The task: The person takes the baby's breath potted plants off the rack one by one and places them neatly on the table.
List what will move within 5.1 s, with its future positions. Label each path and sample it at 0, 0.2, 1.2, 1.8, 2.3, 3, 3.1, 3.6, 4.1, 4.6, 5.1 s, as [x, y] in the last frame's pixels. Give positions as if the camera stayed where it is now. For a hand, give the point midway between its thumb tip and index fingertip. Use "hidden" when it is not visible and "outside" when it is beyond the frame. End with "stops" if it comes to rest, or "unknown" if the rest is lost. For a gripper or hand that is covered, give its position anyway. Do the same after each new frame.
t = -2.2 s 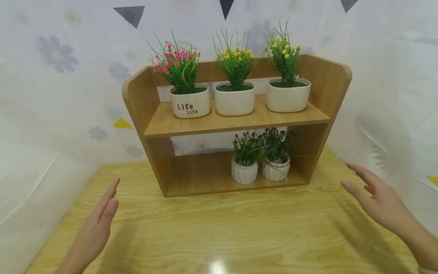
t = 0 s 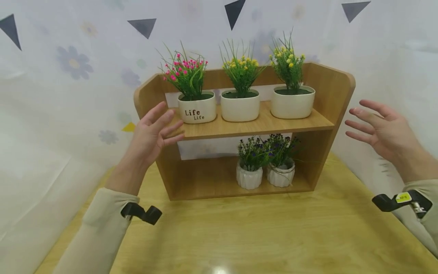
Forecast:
white oval pot with pink flowers: [196, 104] [196, 104] [196, 104] [196, 104] [197, 105] [198, 107] [197, 108] [189, 129] [172, 163] [154, 188] [126, 202]
left hand: [170, 105] [172, 99] [186, 94] [191, 98] [190, 99] [189, 100] [188, 101] [178, 123] [161, 159] [143, 187] [116, 203]
right hand: [361, 106] [355, 103] [336, 108] stops

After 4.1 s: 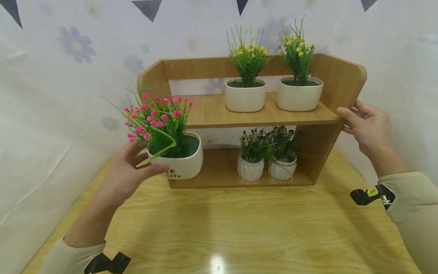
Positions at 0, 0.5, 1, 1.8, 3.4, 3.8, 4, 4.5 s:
white oval pot with pink flowers: [174, 152] [155, 176] [127, 189] [102, 203] [95, 205] stops
left hand: [164, 147] [145, 175] [118, 189] [91, 204] [75, 211] [69, 225] [74, 231] [103, 232]

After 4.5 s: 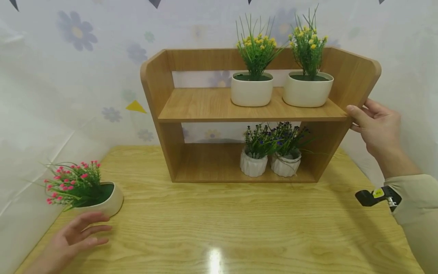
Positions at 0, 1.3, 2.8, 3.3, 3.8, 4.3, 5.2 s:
left hand: [103, 226] [168, 186] [217, 97] [224, 82] [235, 76] [239, 75] unknown
right hand: [352, 100] [347, 104] stops

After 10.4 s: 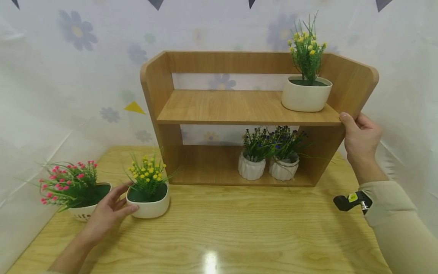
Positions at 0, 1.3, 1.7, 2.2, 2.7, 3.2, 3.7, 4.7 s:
left hand: [136, 193] [126, 202] [124, 212] [149, 216] [185, 195] [221, 164] [254, 123] unknown

